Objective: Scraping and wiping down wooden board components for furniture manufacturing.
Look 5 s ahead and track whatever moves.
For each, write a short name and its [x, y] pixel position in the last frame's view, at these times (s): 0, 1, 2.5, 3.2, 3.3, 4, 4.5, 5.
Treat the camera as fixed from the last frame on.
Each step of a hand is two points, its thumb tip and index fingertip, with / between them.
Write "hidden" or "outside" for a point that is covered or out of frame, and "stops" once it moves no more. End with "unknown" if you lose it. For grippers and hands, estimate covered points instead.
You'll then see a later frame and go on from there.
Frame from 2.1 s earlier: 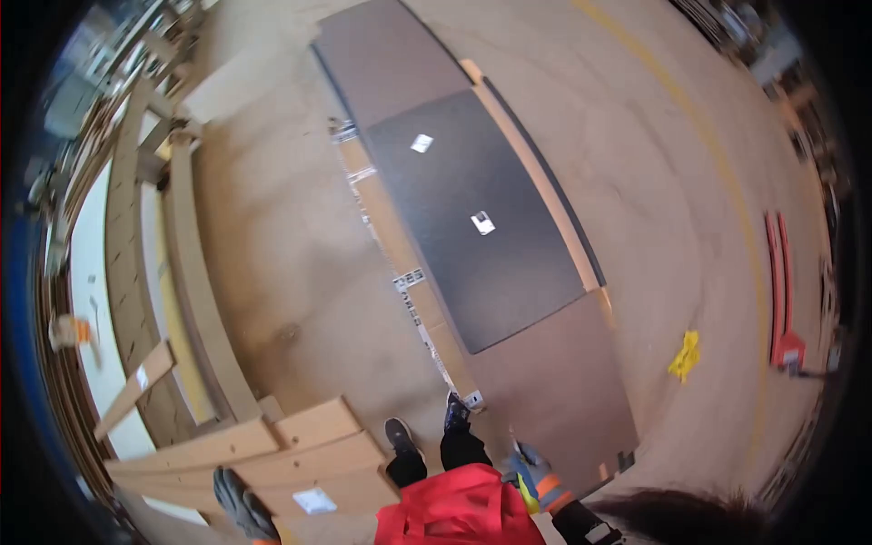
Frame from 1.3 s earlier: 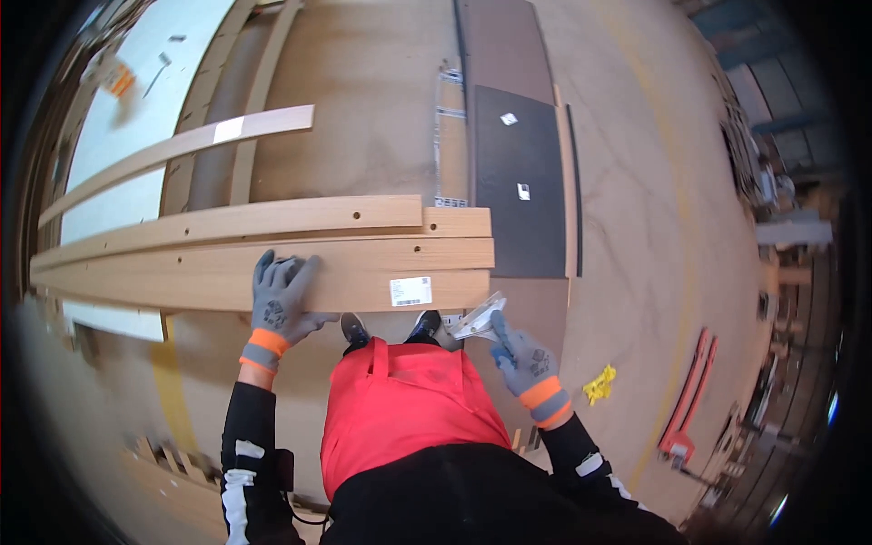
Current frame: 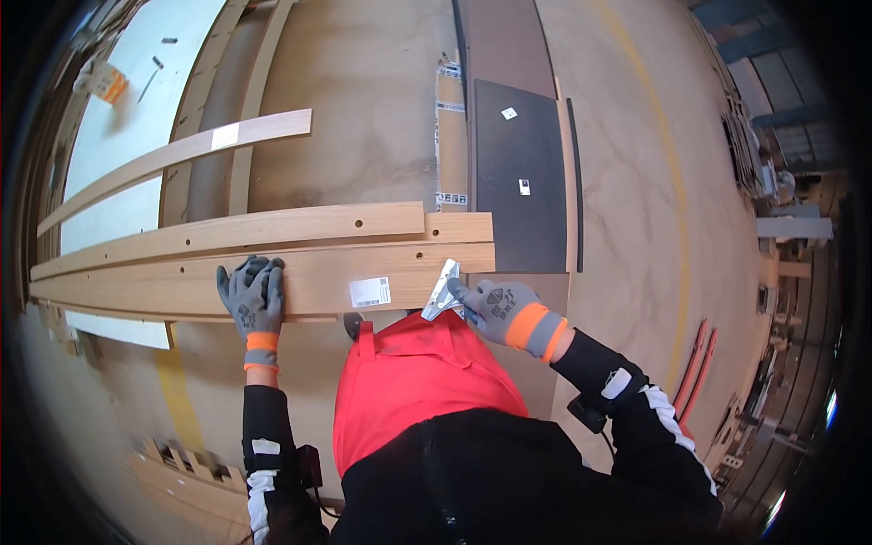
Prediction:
metal scraper with yellow handle: [450, 294] [357, 288] [408, 276] [345, 283] [344, 283] [269, 278] [181, 277] [122, 276]
long wide wooden board with label and drilled holes: [211, 287] [185, 299] hidden [181, 302] [180, 303] [164, 245] stops
right hand: [469, 311]/[455, 283] [385, 296]/[357, 281] [446, 271]/[411, 273] [377, 288]/[359, 279] [376, 287]/[358, 278] [291, 277]/[276, 272] [191, 275]/[198, 265] [125, 273]/[132, 265]

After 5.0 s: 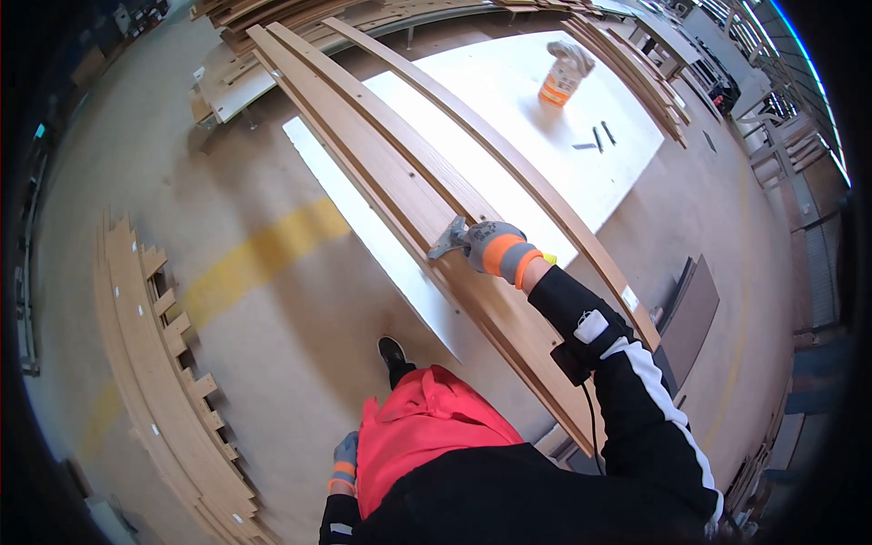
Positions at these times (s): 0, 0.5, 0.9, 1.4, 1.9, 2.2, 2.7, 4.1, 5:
metal scraper with yellow handle: [455, 238] [385, 157] [340, 111] [315, 86] [295, 70] [295, 76] [278, 55] [254, 45] [252, 88]
long wide wooden board with label and drilled holes: [395, 188] [395, 188] [395, 188] [395, 188] [395, 188] [395, 188] [269, 44] [274, 42] [299, 64]
left hand: [354, 435]/[357, 432] [291, 376]/[294, 376] [233, 333]/[238, 333] [224, 232]/[228, 236] [226, 130]/[229, 135] [237, 84]/[242, 90] [249, 37]/[259, 41] [235, 82]/[245, 81] [263, 72]/[277, 60]
right hand: [471, 248]/[475, 247] [396, 166]/[403, 167] [350, 114]/[353, 115] [322, 86]/[325, 90] [299, 72]/[302, 77] [298, 78]/[298, 79] [278, 56]/[280, 59] [257, 46]/[258, 44] [259, 77]/[272, 80]

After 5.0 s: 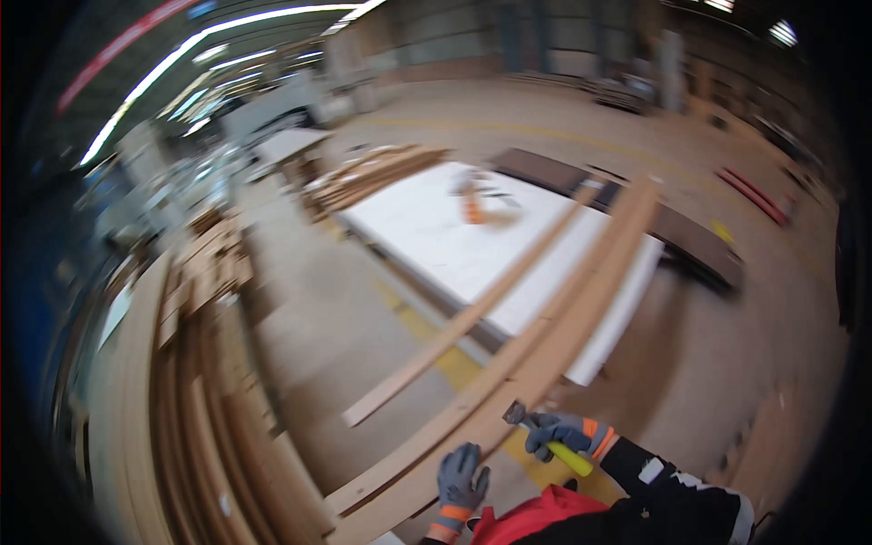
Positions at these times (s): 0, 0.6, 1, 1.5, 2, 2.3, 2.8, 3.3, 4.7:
metal scraper with yellow handle: [550, 443] [671, 466] [676, 404] [713, 356] [717, 341] [704, 273] [677, 198] [671, 191] [664, 189]
long wide wooden board with label and drilled holes: [545, 365] [613, 273] [611, 269] [639, 244] [647, 210] [645, 221] [633, 239] [636, 238] [643, 225]
left hand: [489, 469]/[479, 447] [577, 357]/[566, 320] [554, 351]/[549, 331] [603, 279]/[596, 258] [631, 245]/[616, 224] [637, 247]/[622, 228] [637, 267]/[621, 246] [632, 249]/[621, 244] [635, 228]/[630, 231]
right hand: [539, 436]/[528, 430] [668, 473]/[669, 472] [674, 411]/[672, 408] [708, 346]/[705, 348] [713, 344]/[712, 348] [705, 272]/[704, 279] [682, 201]/[679, 196] [677, 192]/[672, 190] [673, 185]/[663, 187]

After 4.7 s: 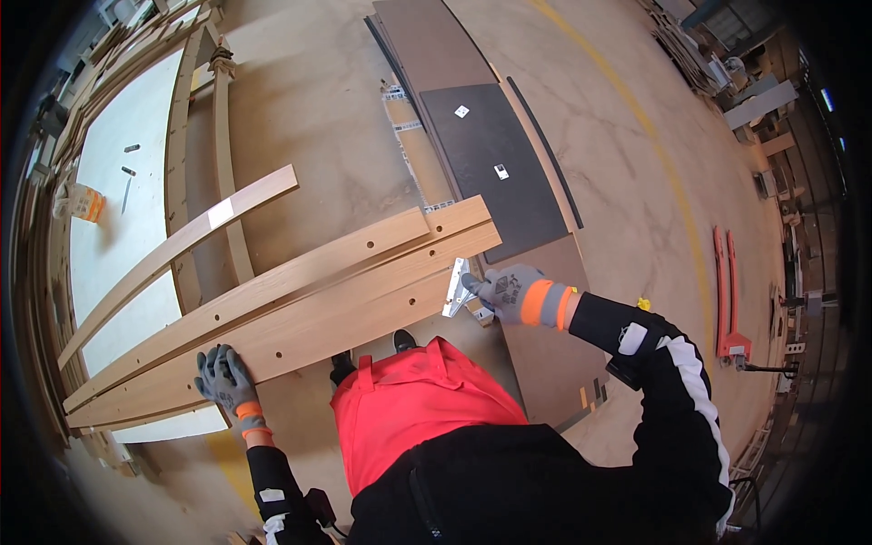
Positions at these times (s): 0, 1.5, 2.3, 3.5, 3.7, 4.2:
metal scraper with yellow handle: [462, 289] [341, 327] [469, 251] [461, 262] [457, 265] [376, 295]
long wide wooden board with label and drilled holes: [272, 350] [238, 355] [245, 357] [239, 362] [236, 361] [222, 369]
left hand: [231, 354]/[224, 349] [236, 354]/[231, 349] [331, 361]/[304, 314] [333, 348]/[295, 307] stops
right hand: [495, 303]/[470, 281] [376, 330]/[345, 319] [500, 244]/[480, 251] [493, 246]/[475, 259] [487, 247]/[467, 262] [403, 287]/[379, 289]

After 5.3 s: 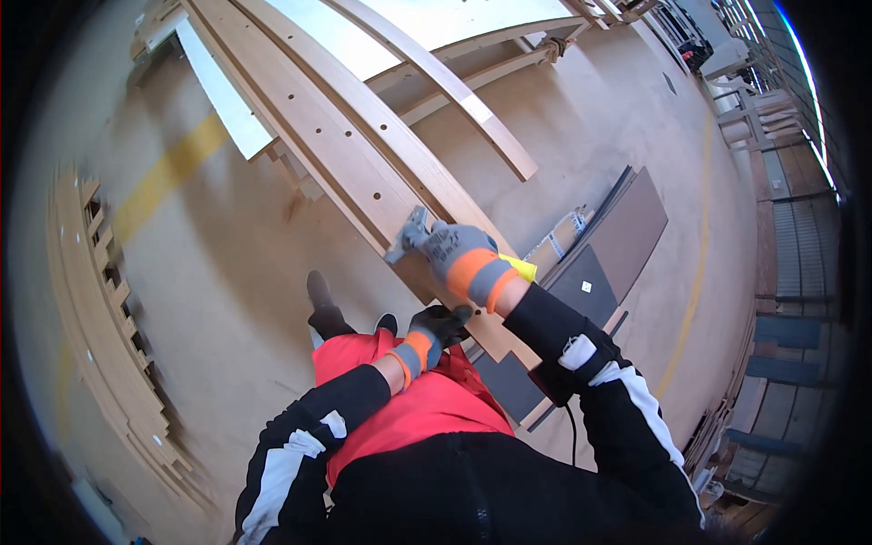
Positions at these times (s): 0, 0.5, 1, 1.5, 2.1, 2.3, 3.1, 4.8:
metal scraper with yellow handle: [413, 237] [359, 172] [304, 117] [325, 131] [274, 67] [254, 49] [241, 30] outside
long wide wooden board with label and drilled holes: [307, 129] [298, 117] [282, 93] [264, 69] [258, 61] [269, 82] [256, 71] [237, 36]
left hand: [466, 309]/[462, 313] [472, 315]/[466, 316] [476, 329]/[464, 336] [353, 217]/[351, 190] [337, 219]/[349, 182] [328, 211]/[348, 180] [262, 115]/[272, 92] [249, 62]/[268, 39]
right hand: [439, 261]/[421, 221] [385, 185]/[372, 174] [327, 116]/[311, 118] [344, 145]/[333, 131] [287, 68]/[290, 73] [267, 46]/[265, 50] [248, 32]/[248, 34] outside/[215, 1]

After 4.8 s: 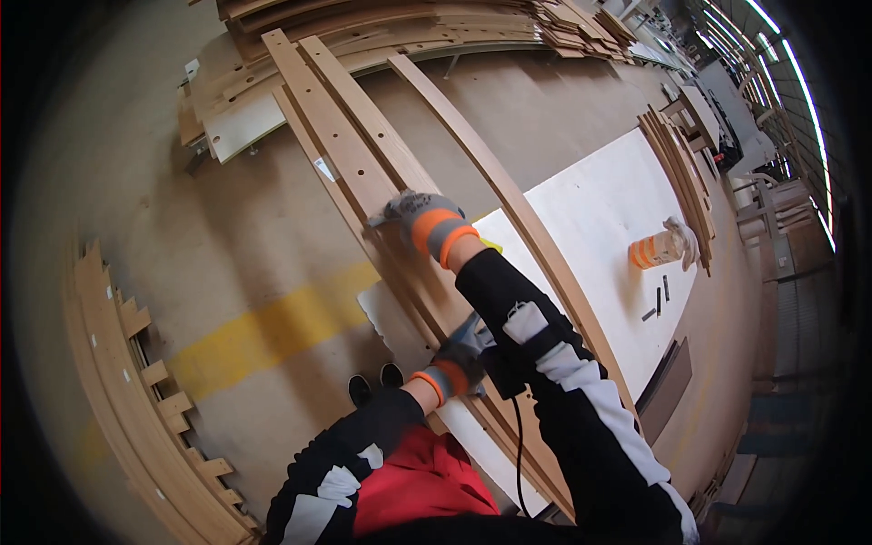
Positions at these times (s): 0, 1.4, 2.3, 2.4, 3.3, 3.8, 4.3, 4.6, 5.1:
metal scraper with yellow handle: [391, 213] [345, 173] [347, 150] [333, 141] [301, 93] [302, 85] [289, 72] [277, 54] [265, 83]
long wide wooden board with label and drilled holes: [429, 286] [409, 283] [383, 220] [380, 223] [330, 140] [302, 90] [297, 90] [288, 81] [295, 82]
left hand: [478, 376]/[500, 345] [466, 375]/[462, 355] [369, 239]/[386, 218] [372, 235]/[394, 215] [330, 167]/[328, 154] [308, 114]/[302, 106] [309, 109]/[304, 108] [308, 102]/[305, 103] [262, 161]/[266, 156]
right hand: [418, 228]/[401, 216] [367, 182]/[355, 176] [361, 166]/[350, 158] [346, 157]/[337, 148] [310, 99]/[306, 94] [302, 97]/[304, 94] [295, 77]/[296, 79] [284, 58]/[278, 57] [267, 90]/[254, 86]

